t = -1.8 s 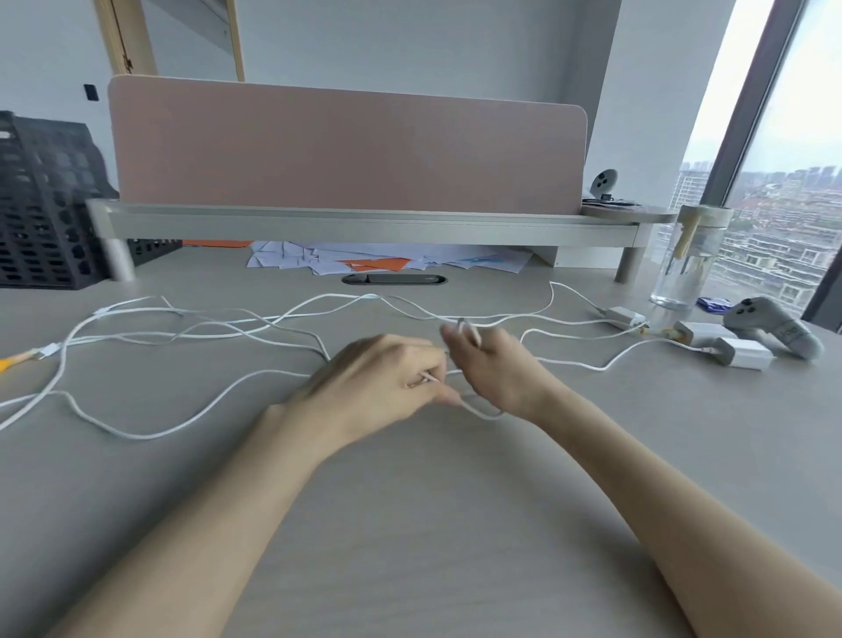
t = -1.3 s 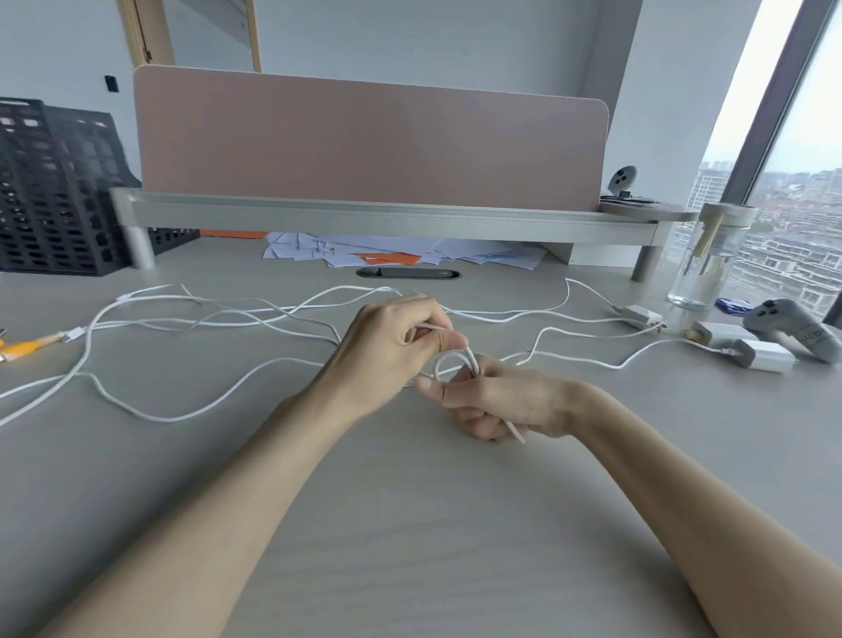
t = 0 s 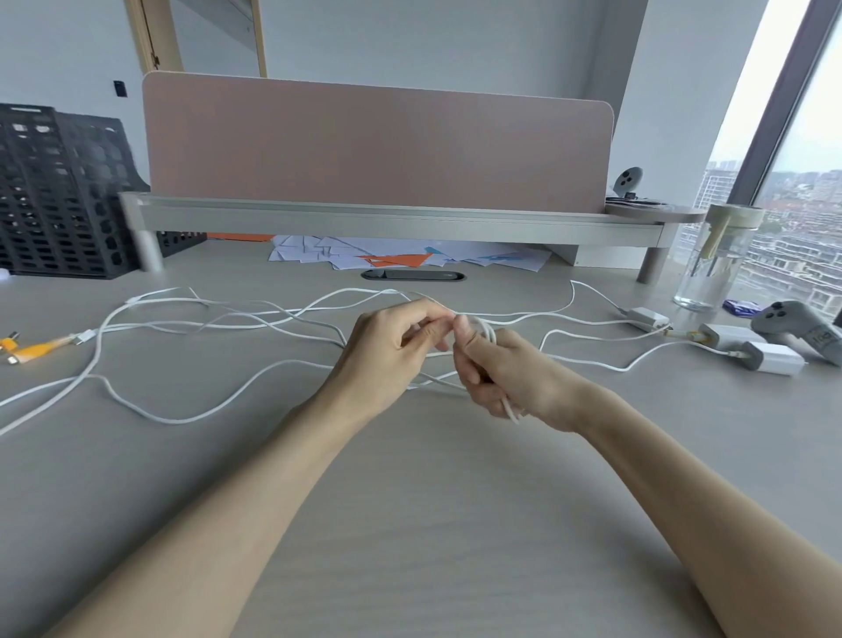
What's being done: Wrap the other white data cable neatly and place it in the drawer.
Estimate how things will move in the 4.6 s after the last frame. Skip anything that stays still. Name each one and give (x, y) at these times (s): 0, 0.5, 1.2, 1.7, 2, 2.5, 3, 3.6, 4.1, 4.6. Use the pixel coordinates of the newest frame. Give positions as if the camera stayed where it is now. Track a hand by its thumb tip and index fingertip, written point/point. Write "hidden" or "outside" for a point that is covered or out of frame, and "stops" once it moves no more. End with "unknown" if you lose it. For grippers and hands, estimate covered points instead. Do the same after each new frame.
long white data cable: (489, 349) (493, 339) (515, 326) (515, 334) (517, 331) (522, 331) (527, 333) (548, 330) (480, 358) (486, 354)
left hand: (447, 319)/(459, 325) (433, 315)/(455, 303) (445, 338)/(470, 332) (471, 361)/(480, 392) (483, 369)/(478, 393) (489, 362)/(487, 386) (500, 349)/(493, 397) (482, 367)/(471, 392) (460, 323)/(436, 341) (454, 310)/(465, 326)
right hand: (452, 314)/(477, 375) (463, 315)/(482, 367) (496, 282)/(486, 320) (471, 294)/(450, 323) (474, 312)/(499, 344) (495, 287)/(516, 325) (513, 268)/(499, 305) (531, 273)/(551, 310) (433, 382)/(501, 384) (440, 342)/(486, 377)

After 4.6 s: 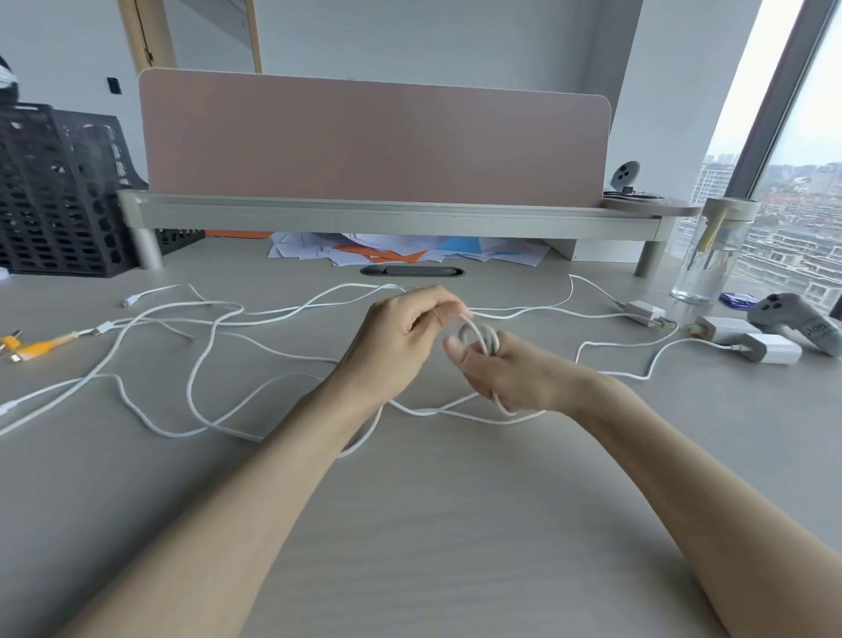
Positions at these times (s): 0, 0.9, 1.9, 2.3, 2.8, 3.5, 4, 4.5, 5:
long white data cable: (485, 347) (506, 324) (527, 329) (500, 368) (487, 375) (516, 333) (520, 326) (541, 319) (496, 372)
left hand: (453, 304)/(465, 320) (464, 316)/(462, 329) (493, 380)/(455, 381) (464, 335)/(439, 343) (466, 327)/(470, 332) (444, 331)/(451, 335) (473, 357)/(465, 358) (487, 375)/(469, 384) (471, 341)/(442, 346)
right hand: (440, 336)/(486, 370) (462, 284)/(472, 352) (491, 292)/(492, 330) (446, 316)/(472, 391) (433, 368)/(471, 416) (485, 279)/(460, 322) (513, 268)/(499, 298) (521, 274)/(512, 295) (475, 287)/(466, 387)

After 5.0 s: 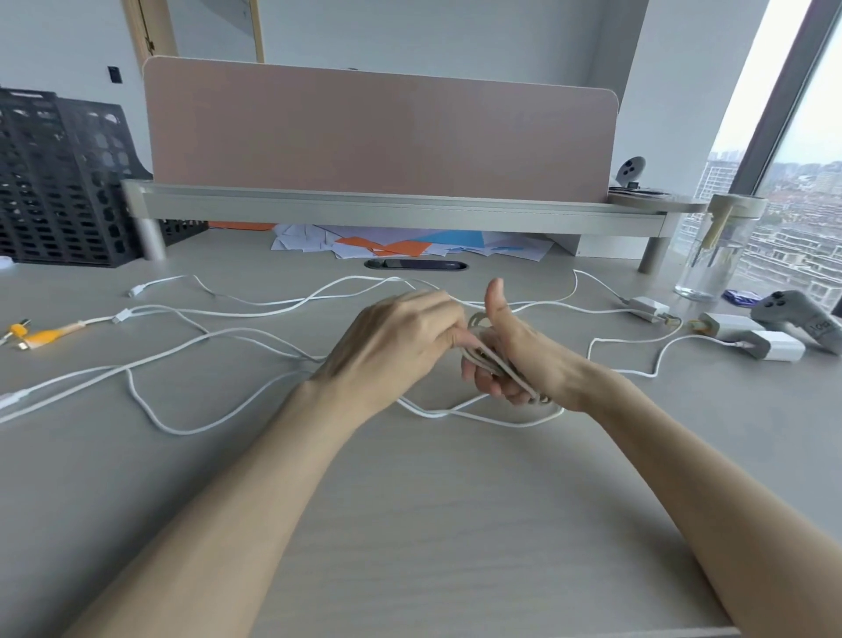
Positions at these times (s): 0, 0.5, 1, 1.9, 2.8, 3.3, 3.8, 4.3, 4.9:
long white data cable: (503, 364) (516, 337) (521, 327) (530, 311) (523, 318) (548, 324) (506, 373) (511, 373) (518, 339)
left hand: (479, 333)/(448, 338) (444, 310)/(465, 307) (460, 330)/(467, 319) (513, 346)/(486, 340) (511, 355)/(510, 335) (509, 370)/(508, 352) (476, 327)/(453, 325) (484, 335)/(476, 347) (445, 309)/(441, 325)
right hand: (483, 279)/(471, 379) (465, 299)/(477, 349) (471, 292)/(478, 325) (518, 263)/(501, 270) (508, 272)/(496, 277) (537, 280)/(529, 284) (432, 357)/(469, 390) (446, 393)/(495, 373) (470, 307)/(462, 337)

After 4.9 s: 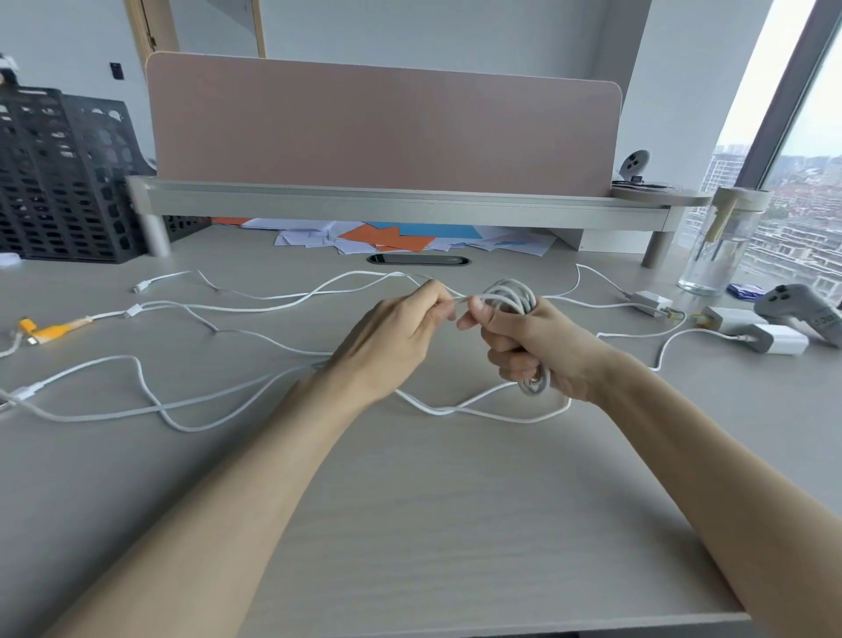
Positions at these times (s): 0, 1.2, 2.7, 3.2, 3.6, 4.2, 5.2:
long white data cable: (520, 332) (544, 307) (537, 325) (553, 319) (568, 324) (521, 328) (517, 359)
left hand: (447, 302)/(443, 318) (498, 343)/(476, 344) (364, 273)/(378, 269) (515, 398)/(488, 378) (499, 376)/(485, 366) (530, 349)/(495, 334) (460, 313)/(461, 318)
right hand: (472, 300)/(465, 330) (527, 256)/(531, 275) (482, 279)/(499, 319) (535, 248)/(539, 287) (578, 255)/(571, 286) (478, 287)/(504, 332) (455, 336)/(478, 368)

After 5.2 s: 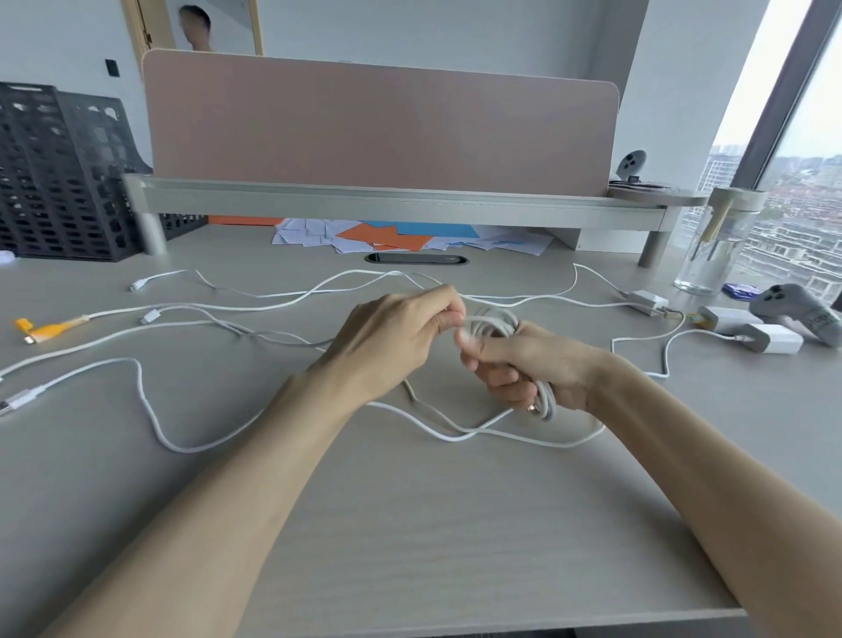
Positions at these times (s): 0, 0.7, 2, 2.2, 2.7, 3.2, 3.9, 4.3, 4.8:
long white data cable: (514, 358) (521, 342) (522, 325) (537, 322) (537, 312) (554, 293) (510, 343) (504, 360) (509, 355)
left hand: (458, 313)/(459, 317) (434, 302)/(441, 318) (449, 352)/(477, 343) (449, 362)/(484, 355) (473, 355)/(476, 356) (514, 378)/(489, 379) (436, 303)/(453, 308) (452, 296)/(453, 301) (464, 305)/(459, 314)
right hand: (453, 335)/(476, 367) (472, 300)/(479, 346) (483, 285)/(478, 306) (507, 287)/(511, 307) (527, 259)/(523, 285) (524, 262)/(541, 306) (445, 320)/(489, 344) (437, 352)/(490, 365) (448, 337)/(476, 348)

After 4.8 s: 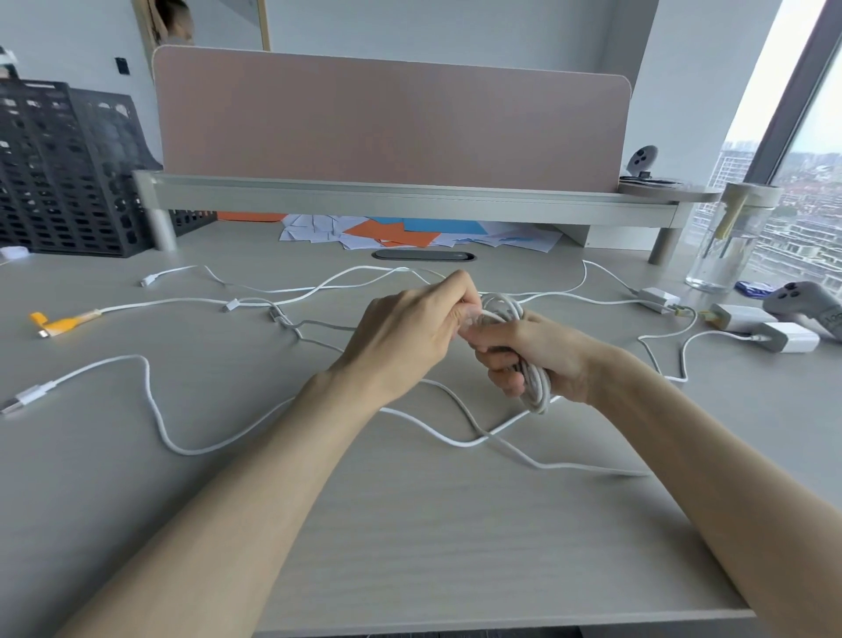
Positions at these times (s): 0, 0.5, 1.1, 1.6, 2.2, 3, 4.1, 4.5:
long white data cable: (518, 351) (520, 351) (519, 348) (543, 308) (526, 319) (491, 328) (490, 295) (507, 276)
left hand: (473, 301)/(468, 310) (474, 304)/(457, 305) (453, 291)/(460, 298) (462, 330)/(478, 330) (477, 349)/(489, 342) (447, 275)/(458, 299) (495, 305)/(490, 335) (480, 276)/(467, 339)
right hand: (456, 333)/(485, 345) (459, 329)/(486, 354) (463, 304)/(479, 347) (536, 250)/(504, 287) (529, 272)/(525, 276) (498, 248)/(473, 307) (534, 233)/(441, 265) (501, 242)/(450, 260)

